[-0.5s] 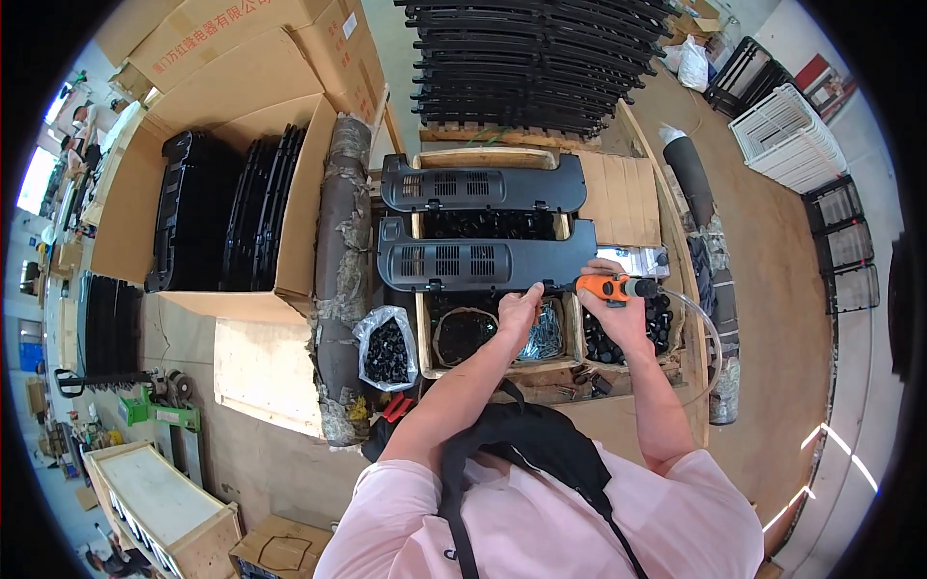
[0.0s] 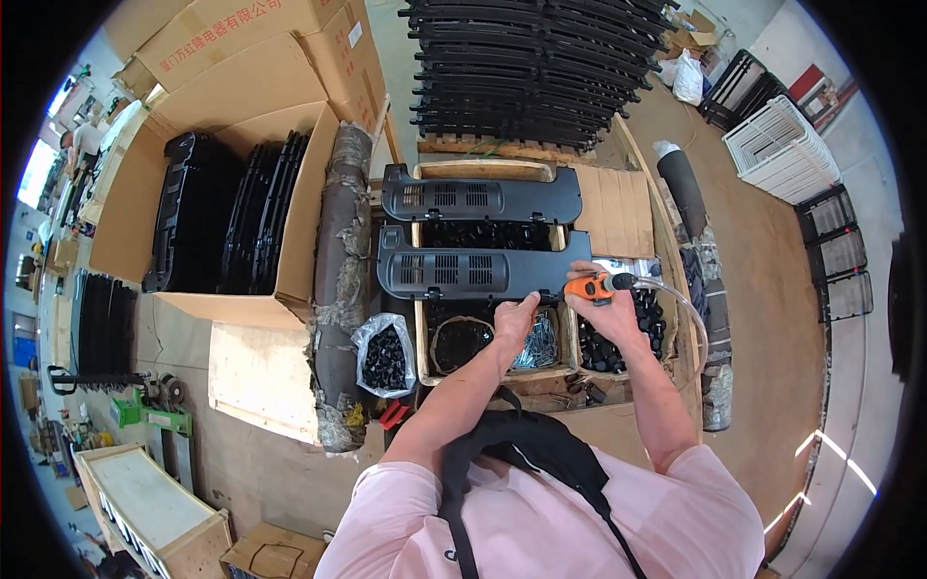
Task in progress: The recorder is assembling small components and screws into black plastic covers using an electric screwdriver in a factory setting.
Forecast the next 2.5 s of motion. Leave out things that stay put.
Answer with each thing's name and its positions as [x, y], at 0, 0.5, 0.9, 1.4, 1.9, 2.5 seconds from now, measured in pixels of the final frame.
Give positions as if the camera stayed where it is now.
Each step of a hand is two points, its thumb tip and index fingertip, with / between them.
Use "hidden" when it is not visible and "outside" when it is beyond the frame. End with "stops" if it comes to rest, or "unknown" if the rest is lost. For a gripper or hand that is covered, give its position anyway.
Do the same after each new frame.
orange electric screwdriver: [595, 287] [623, 314] [609, 321] [598, 327] stops
left hand: [536, 293]/[534, 313] [514, 311]/[526, 313] stops
right hand: [572, 301]/[577, 272] [597, 317]/[608, 288] [585, 325]/[596, 295] [574, 332]/[583, 303] stops

